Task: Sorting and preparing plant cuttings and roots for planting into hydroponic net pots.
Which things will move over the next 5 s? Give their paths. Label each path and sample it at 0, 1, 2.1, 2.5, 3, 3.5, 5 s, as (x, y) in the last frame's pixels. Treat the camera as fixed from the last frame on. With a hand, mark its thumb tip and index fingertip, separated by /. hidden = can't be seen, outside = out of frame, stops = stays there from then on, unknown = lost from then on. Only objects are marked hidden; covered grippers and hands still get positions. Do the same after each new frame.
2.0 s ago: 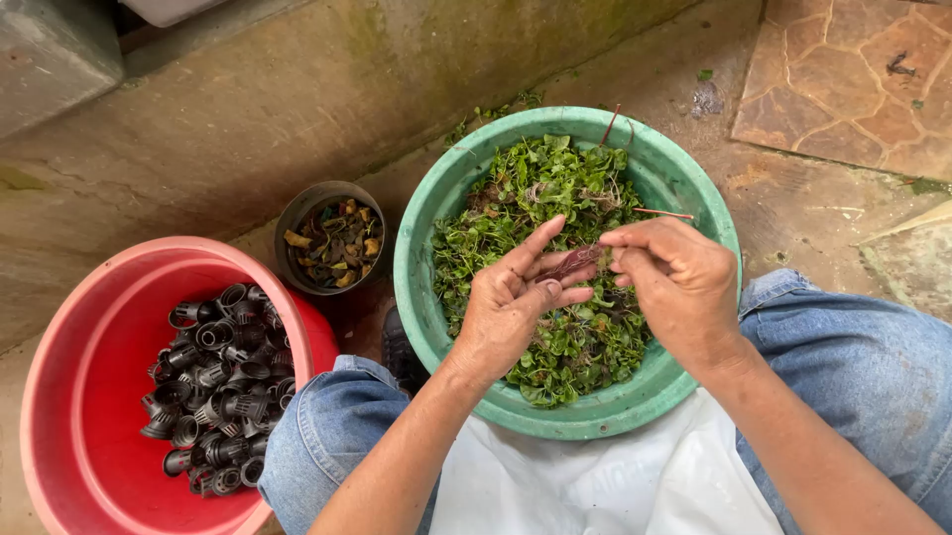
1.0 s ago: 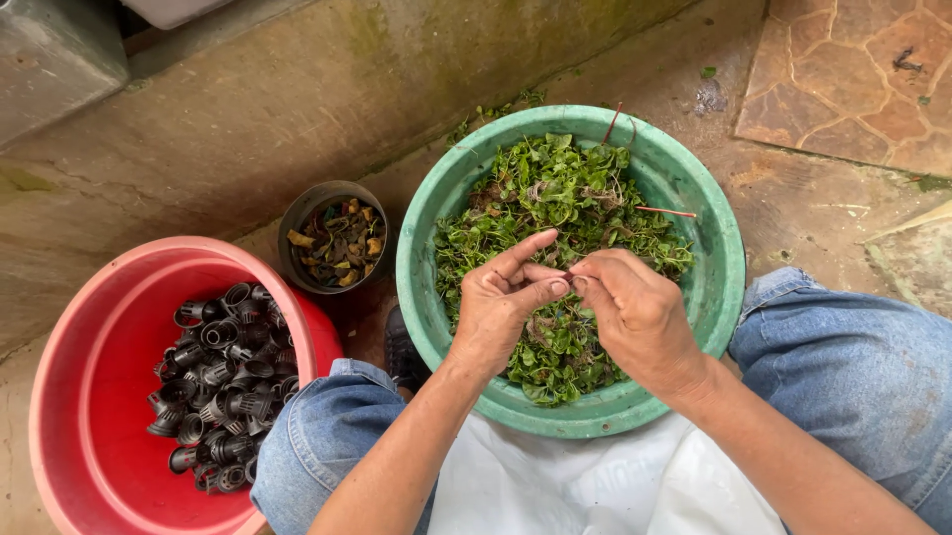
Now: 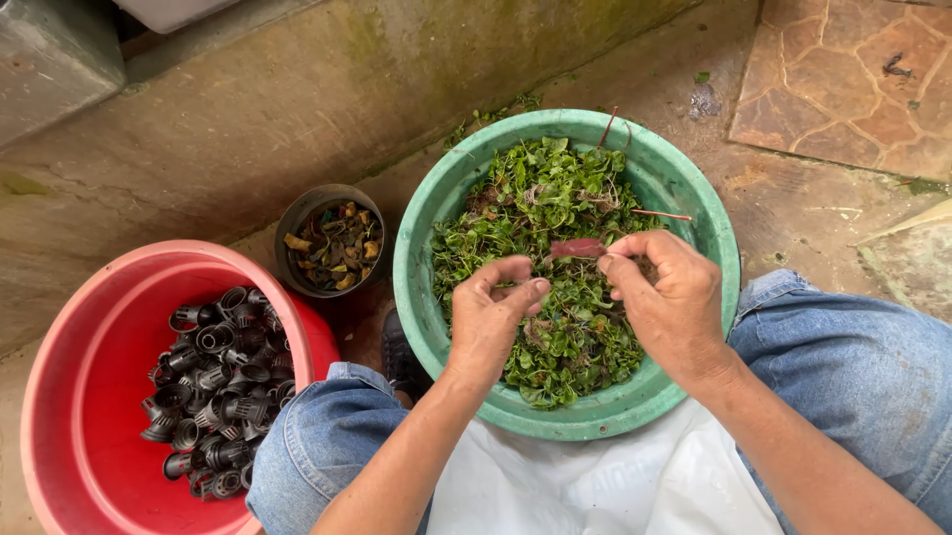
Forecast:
maroon felt wick strip: (577, 248) (557, 265) (548, 256) (542, 249) (558, 261) (490, 223) (342, 209)
left hand: (541, 284)/(532, 262) (569, 289)/(575, 288) (533, 262)/(534, 254) (534, 260)/(537, 254) (554, 276)/(560, 272) (466, 233)/(465, 237) (473, 334)/(474, 318)
right hand: (607, 257)/(612, 257) (589, 278)/(591, 275) (623, 247)/(620, 247) (583, 265)/(579, 259) (611, 257)/(601, 258) (615, 256)/(608, 252) (346, 200)/(365, 198)

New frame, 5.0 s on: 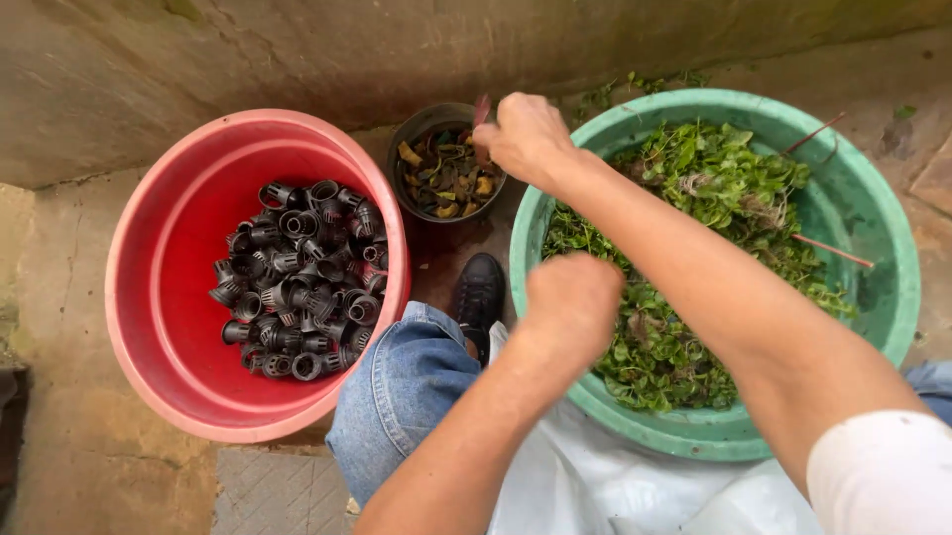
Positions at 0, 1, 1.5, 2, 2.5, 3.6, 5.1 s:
maroon felt wick strip: (482, 128) (455, 189) stops
small sprig of green cuttings: hidden (579, 303) (692, 307) (752, 172) hidden hidden hidden
leafy cuttings with roots: hidden hidden hidden hidden (608, 329) (715, 287) (735, 175)
left hand: (586, 307)/(591, 291) (571, 217)/(559, 185) (569, 218)/(556, 175) (567, 218)/(550, 193) (570, 213)/(548, 196) (655, 278)/(631, 283) (611, 238)/(605, 239)
right hand: (487, 118)/(505, 122) (590, 316)/(583, 301) (696, 306)/(693, 293) (722, 186)/(753, 180) (626, 333)/(623, 323) (740, 291)/(716, 271) (741, 195)/(746, 171)

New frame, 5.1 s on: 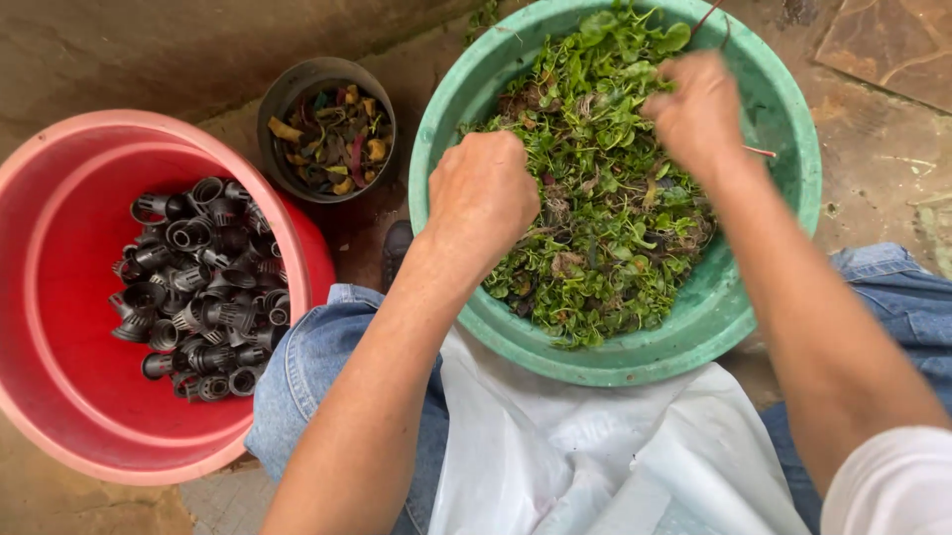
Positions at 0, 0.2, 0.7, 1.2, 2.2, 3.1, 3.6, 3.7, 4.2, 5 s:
broad-leafed green cutting: hidden hidden (603, 248) (611, 229) hidden hidden hidden hidden hidden hidden
tangled bunch of green cuttings: hidden hidden hidden hidden (526, 235) (598, 244) (611, 228) (614, 229) (633, 129) hidden
left hand: (510, 179)/(506, 181) (551, 152)/(554, 154) (584, 245)/(574, 239) (561, 227)/(547, 227) (467, 135)/(449, 137) (584, 196)/(580, 225) (582, 180)/(593, 215) (584, 183)/(593, 216) (574, 166)/(557, 119) (480, 109)/(465, 72)
right hand: (651, 103)/(653, 75) (573, 240)/(588, 225) (631, 235)/(622, 234) (650, 224)/(646, 212) (539, 242)/(531, 231) (641, 237)/(597, 223) (668, 225)/(611, 193) (672, 201)/(614, 187) (655, 112)/(648, 104) (500, 258)/(492, 250)

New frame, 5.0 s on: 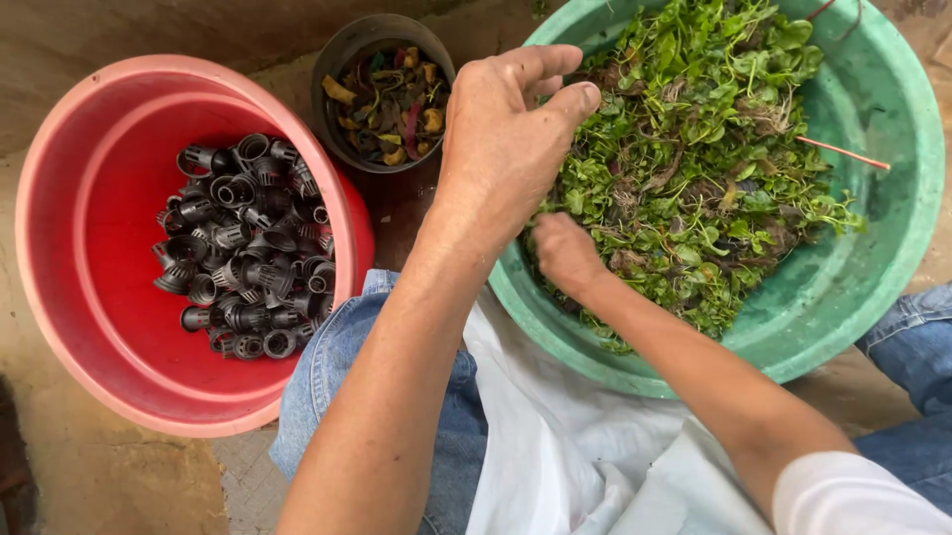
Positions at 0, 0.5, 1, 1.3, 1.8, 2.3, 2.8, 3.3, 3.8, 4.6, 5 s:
maroon felt wick strip: hidden hidden hidden hidden hidden hidden hidden hidden (660, 213) (731, 66) (733, 59)
small bunch of green cuttings: (547, 211) (689, 183) (762, 40) hidden hidden hidden hidden hidden hidden hidden hidden
large bunch of leafy cuttings: hidden hidden hidden hidden hidden hidden (707, 187) (723, 182) (768, 128) hidden hidden
brown root clump: hidden hidden hidden hidden hidden hidden hidden hidden hidden (772, 29) (873, 16)
left hand: (588, 91)/(571, 45) (561, 71)/(551, 37) (549, 59)/(540, 33) (546, 70)/(534, 43) (546, 39)/(536, 10) (554, 41)/(544, 9) (570, 53)/(563, 28) (655, 211)/(664, 197) (640, 187)/(644, 197) (709, 68)/(711, 59) (715, 47)/(725, 35)
right hand: (550, 250)/(541, 241) (720, 167)/(716, 163) (684, 99)/(726, 58) (491, 138)/(504, 99) (669, 148)/(656, 129) (557, 202)/(562, 174) (750, 194)/(727, 173) (770, 187)/(735, 170) (810, 141)/(824, 132) (775, 31)/(773, 10) (894, 20)/(875, 18)

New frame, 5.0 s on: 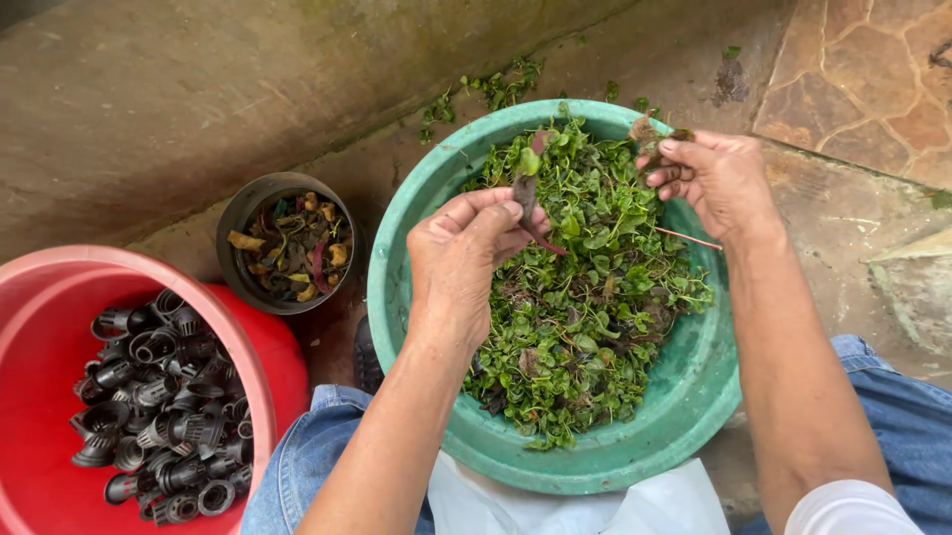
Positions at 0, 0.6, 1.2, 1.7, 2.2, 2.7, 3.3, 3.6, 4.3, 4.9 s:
maroon felt wick strip: (528, 213) (545, 235) (606, 304) (602, 276) (579, 255) (591, 239) (556, 221) (569, 245) (546, 232) (599, 260)
brown root clump: (654, 143) (632, 199) hidden hidden hidden hidden hidden hidden hidden hidden
left hand: (510, 208)/(519, 194) (530, 238)/(540, 217) (596, 317)/(601, 300) (598, 267)/(599, 251) (539, 209)/(547, 214) (564, 233)/(572, 235) (511, 213)/(523, 214) (569, 243)/(567, 221) (528, 237)/(536, 205) (587, 283)/(594, 220)
right hand: (669, 145)/(657, 143) (641, 188)/(629, 180) (629, 259)/(621, 244) (610, 283)/(620, 250) (628, 277)/(623, 263) (622, 274)/(640, 237) (657, 262)/(664, 259) (621, 290)/(618, 271) (676, 235)/(664, 225) (617, 282)/(623, 265)

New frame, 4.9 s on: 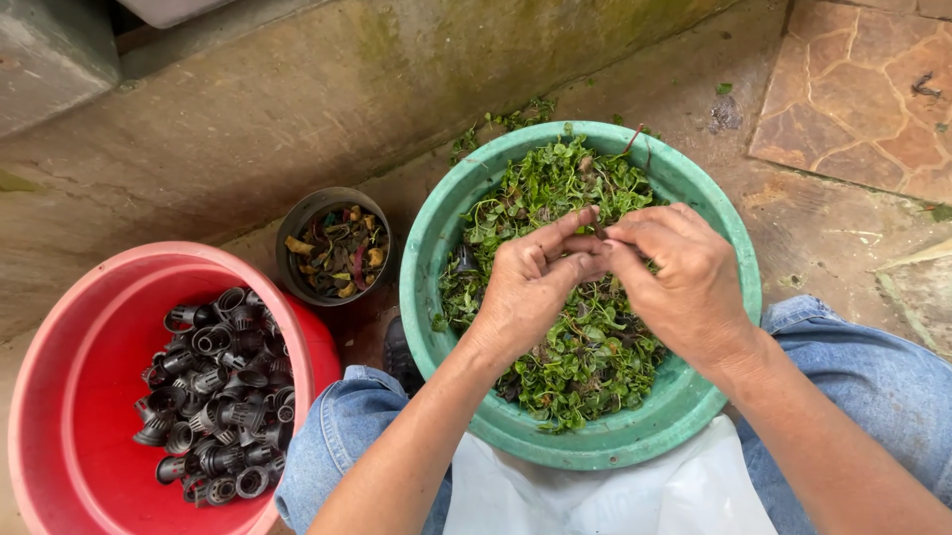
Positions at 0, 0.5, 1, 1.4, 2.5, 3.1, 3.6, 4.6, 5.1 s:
maroon felt wick strip: (598, 235) (575, 233) (591, 256) (586, 244) (601, 286) (581, 260) (607, 280) (562, 243) (561, 271)
left hand: (591, 257)/(594, 208) (557, 223)/(559, 221) (581, 247)/(580, 245) (549, 222)/(551, 221) (590, 268)/(599, 250) (553, 227)/(558, 218) (589, 262)/(591, 242) (541, 226)/(555, 223) (561, 251)/(571, 245)
right hand: (612, 248)/(616, 233) (629, 233)/(626, 223) (611, 252)/(608, 243) (657, 218)/(656, 211) (648, 219)/(657, 212) (635, 232)/(642, 235) (616, 246)/(609, 244) (651, 210)/(638, 229) (604, 230)/(601, 222)

